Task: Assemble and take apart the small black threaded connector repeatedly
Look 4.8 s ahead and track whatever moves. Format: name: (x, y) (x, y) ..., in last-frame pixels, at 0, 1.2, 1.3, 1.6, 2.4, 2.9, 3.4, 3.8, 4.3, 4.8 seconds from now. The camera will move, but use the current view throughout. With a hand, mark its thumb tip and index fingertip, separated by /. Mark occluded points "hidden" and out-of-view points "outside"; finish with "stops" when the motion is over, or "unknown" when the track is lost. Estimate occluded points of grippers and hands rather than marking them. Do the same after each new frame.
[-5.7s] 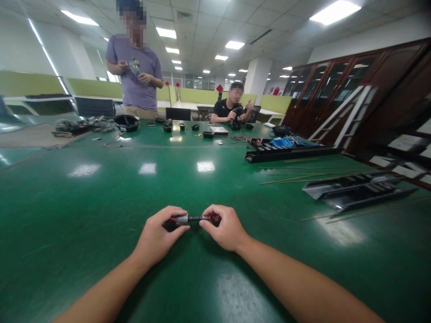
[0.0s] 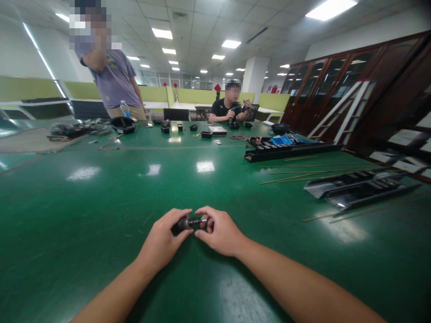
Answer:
left hand: (190, 229)/(193, 214) (191, 231)/(192, 224) (191, 231)/(193, 224) (191, 232)/(194, 225) (191, 232)/(194, 224) (191, 233)/(194, 224) (191, 233)/(194, 224) (189, 232)/(192, 223) (188, 231)/(191, 221) (189, 229)/(188, 217)
right hand: (198, 234)/(195, 217) (198, 233)/(196, 227) (198, 233)/(196, 228) (199, 234)/(197, 229) (199, 235)/(198, 231) (199, 235)/(198, 232) (197, 234)/(200, 231) (198, 232)/(200, 230) (199, 230)/(201, 228) (199, 227)/(202, 226)

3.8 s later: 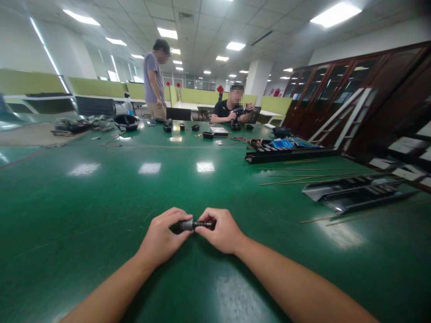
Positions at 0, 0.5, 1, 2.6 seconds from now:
black connector with silver collar: (190, 225) (189, 223) (187, 220) (184, 215)
left hand: (190, 228)/(193, 220) (188, 227)/(191, 218) (189, 226)/(189, 214) (187, 222)/(185, 211)
right hand: (198, 229)/(200, 227) (199, 227)/(201, 225) (200, 224)/(202, 223) (202, 217)/(205, 219)

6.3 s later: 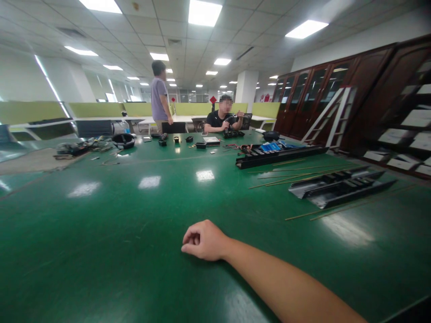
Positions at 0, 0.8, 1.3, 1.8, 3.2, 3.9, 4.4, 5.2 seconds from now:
right hand: (183, 251)/(184, 247) (184, 245)/(184, 245) (184, 236)/(190, 239) (183, 246)/(187, 244) (183, 246)/(188, 244) (189, 239)/(186, 226) (188, 235)/(184, 229) (190, 236)/(186, 234)

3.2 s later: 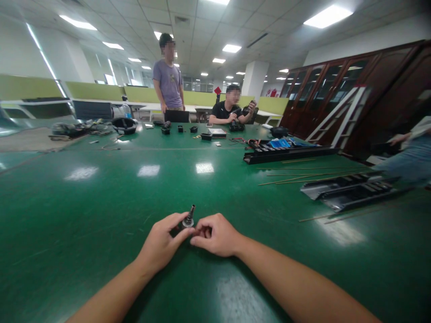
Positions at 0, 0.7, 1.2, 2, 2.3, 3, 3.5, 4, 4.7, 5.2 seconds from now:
right hand: (192, 243)/(197, 241) (199, 236)/(195, 222) (198, 232)/(193, 225) (199, 233)/(196, 230) (199, 234)/(196, 230) (198, 233)/(197, 229) (198, 231)/(196, 229) (198, 230)/(198, 228) stops

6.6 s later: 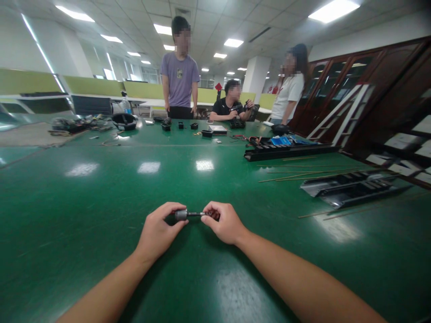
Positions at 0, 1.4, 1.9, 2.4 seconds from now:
right hand: (203, 218)/(204, 219) (203, 212)/(205, 220) (204, 213)/(205, 222) (193, 233)/(195, 233)

